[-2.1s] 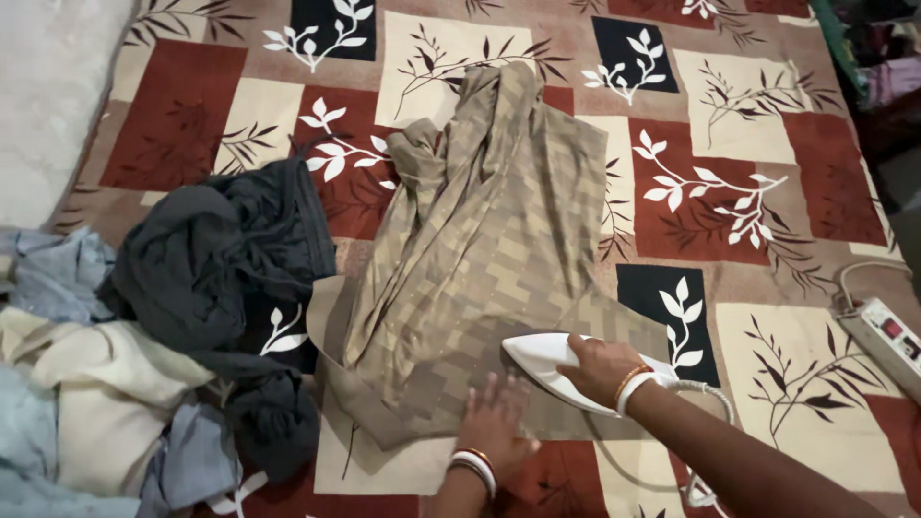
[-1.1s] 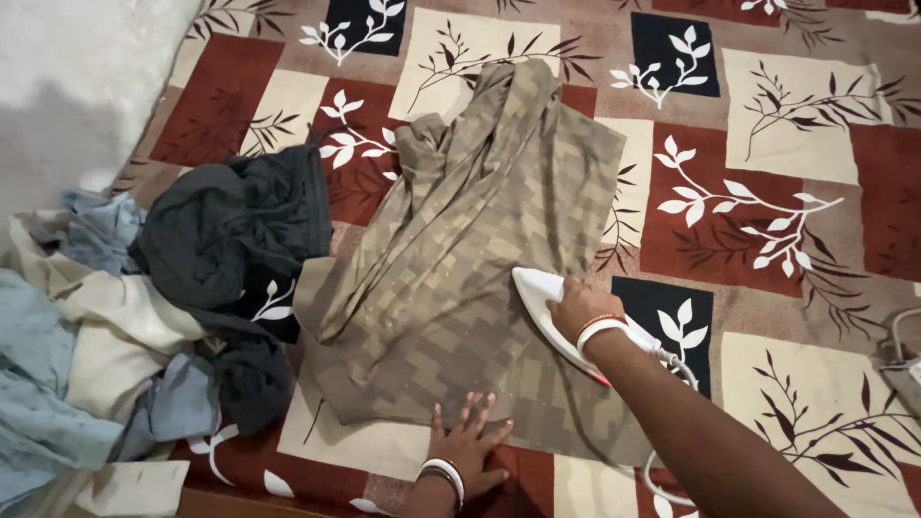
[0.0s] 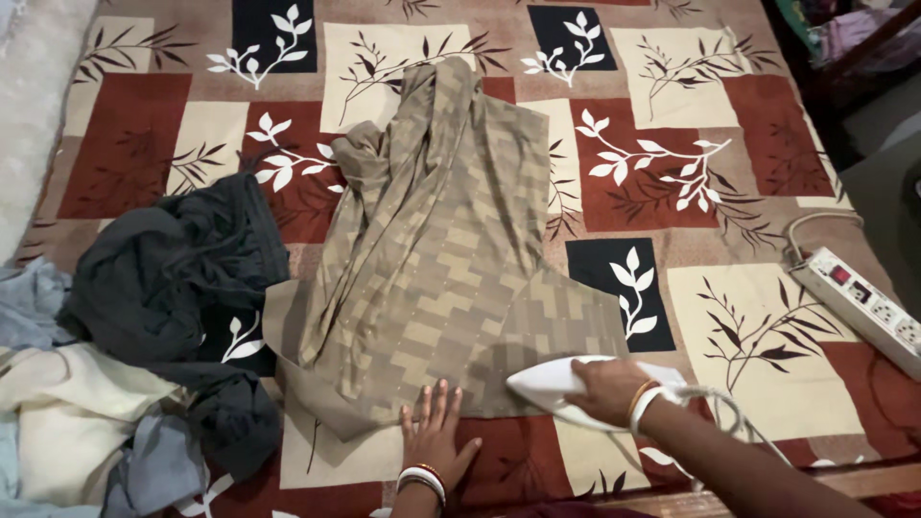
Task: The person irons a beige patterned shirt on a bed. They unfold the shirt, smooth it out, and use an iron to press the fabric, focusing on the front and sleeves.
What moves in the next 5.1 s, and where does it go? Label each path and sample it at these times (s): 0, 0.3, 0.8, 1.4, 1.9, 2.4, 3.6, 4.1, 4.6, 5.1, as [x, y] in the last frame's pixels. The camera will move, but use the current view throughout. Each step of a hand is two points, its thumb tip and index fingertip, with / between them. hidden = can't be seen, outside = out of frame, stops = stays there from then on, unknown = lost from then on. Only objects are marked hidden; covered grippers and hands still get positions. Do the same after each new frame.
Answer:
white electric iron: [583, 390] [577, 397] [642, 352] [613, 319] [583, 345] [530, 345] [619, 320] [696, 294] [719, 208] [714, 215]
right hand: [566, 397]/[578, 370] [557, 394]/[573, 375] [623, 337]/[645, 330] [581, 311]/[599, 303] [554, 356]/[569, 335] [506, 365]/[519, 343] [606, 301]/[630, 299] [682, 272]/[705, 265] [721, 228]/[739, 206] [703, 257]/[727, 243]

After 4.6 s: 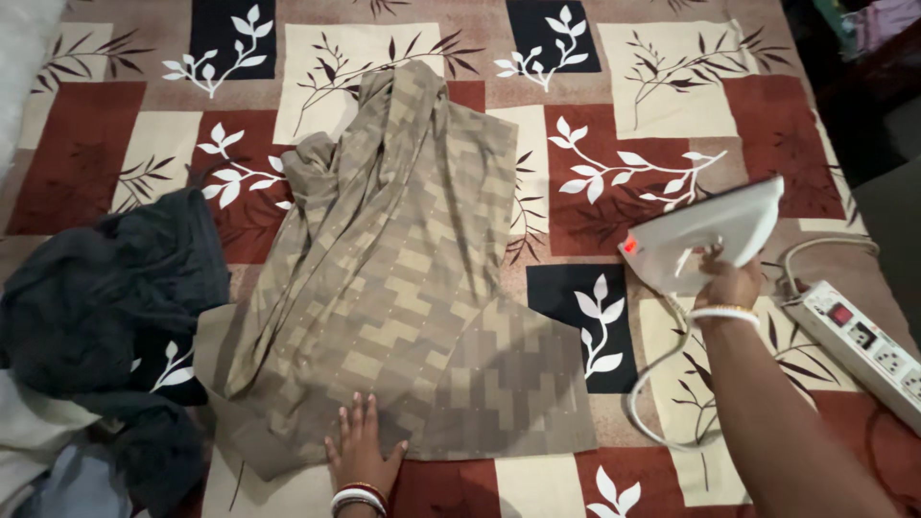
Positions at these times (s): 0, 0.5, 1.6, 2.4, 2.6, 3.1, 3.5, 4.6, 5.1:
white electric iron: [708, 237] [699, 247] [685, 243] stops
beige patterned shirt: [389, 276] [389, 276] [365, 283] [409, 292] [409, 289] [415, 275] [366, 161] [346, 252] [353, 268]
left hand: [403, 445]/[369, 394] [396, 444]/[370, 401] [336, 407]/[357, 414] [407, 494]/[414, 485] [398, 502]/[409, 489] [351, 472]/[365, 452] [114, 63]/[113, 35] [310, 383]/[300, 362] [296, 387]/[293, 383]
right hand: [708, 262]/[730, 238] [685, 294]/[713, 279] [434, 448]/[424, 435] [486, 381]/[483, 378] [478, 344]/[479, 344] [427, 270]/[438, 266] outside [524, 358]/[529, 347] [579, 348]/[583, 344]

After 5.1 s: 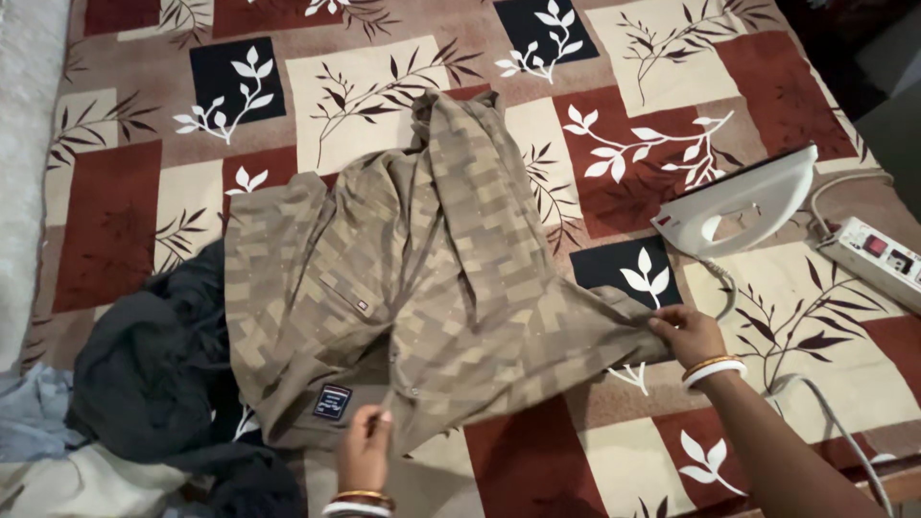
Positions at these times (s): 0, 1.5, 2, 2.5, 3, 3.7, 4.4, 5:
beige patterned shirt: [410, 288] [416, 297] [412, 284] [409, 284] [419, 278] stops
left hand: [388, 414]/[382, 411] [477, 362]/[476, 343] [534, 308]/[542, 303] [546, 286]/[545, 279] [613, 342]/[612, 333] [564, 318]/[576, 307] [579, 341]/[580, 316] [537, 391]/[527, 352]
right hand: [650, 323]/[651, 318] [579, 360]/[586, 347] [596, 337]/[591, 319] [614, 342]/[611, 332] [647, 439]/[638, 402] [645, 357]/[627, 334] [593, 356]/[591, 322] [605, 381]/[613, 337]

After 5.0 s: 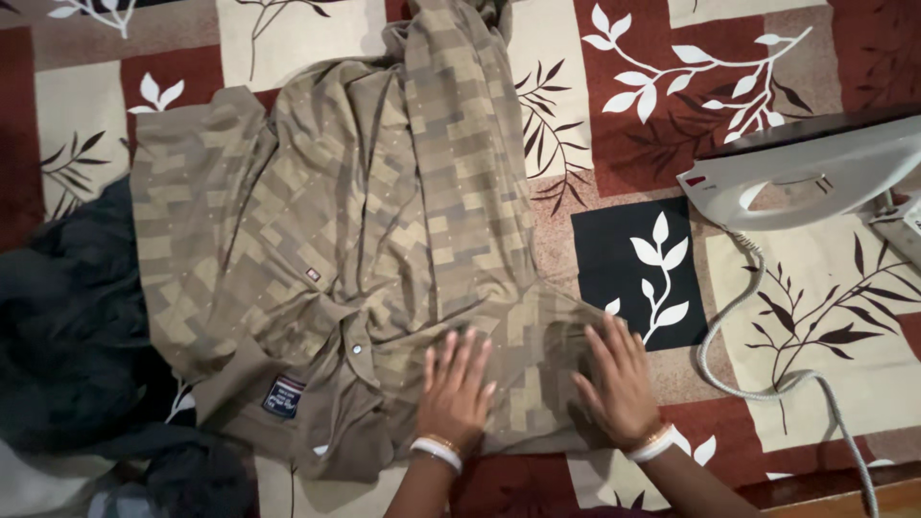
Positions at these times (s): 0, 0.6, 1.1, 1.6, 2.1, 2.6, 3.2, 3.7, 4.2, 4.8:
white electric iron: [806, 170] [806, 170] [806, 170] [806, 170] [806, 170] [806, 170] [808, 169] [681, 258] [681, 289] [559, 420]
beige patterned shirt: [357, 242] [353, 264] [353, 273] [356, 263] stops
left hand: [492, 382]/[485, 338] [388, 456]/[391, 437] [522, 481]/[530, 442] [500, 500]/[500, 446] [427, 460]/[405, 414] [493, 440]/[476, 389] [526, 450]/[500, 381] [524, 448]/[498, 377] [518, 452]/[496, 378] [458, 432]/[440, 379]
right hand: [570, 378]/[586, 329] [611, 459]/[580, 446] [573, 450]/[550, 429] [574, 488]/[543, 447] [547, 485]/[517, 444] [536, 425]/[518, 380] [776, 195]/[807, 177] [675, 234]/[690, 208] [681, 263]/[705, 246] [565, 408]/[579, 356]

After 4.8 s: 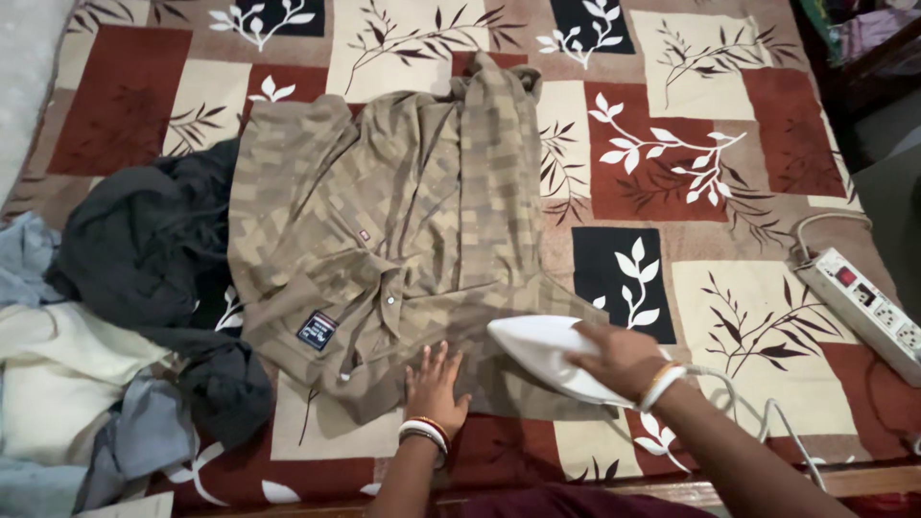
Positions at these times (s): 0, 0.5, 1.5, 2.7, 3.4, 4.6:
white electric iron: [568, 357] [533, 390] [530, 383] [539, 354] [558, 355] [587, 355]
left hand: [467, 400]/[458, 351] [448, 402]/[435, 353] [450, 404]/[431, 350] [471, 412]/[444, 354] [473, 413]/[448, 355] [497, 427]/[500, 371]
right hand: [571, 357]/[581, 325] [538, 399]/[541, 366] [536, 387]/[540, 352] [547, 344]/[566, 325] [564, 341]/[587, 324] [595, 339]/[619, 342]

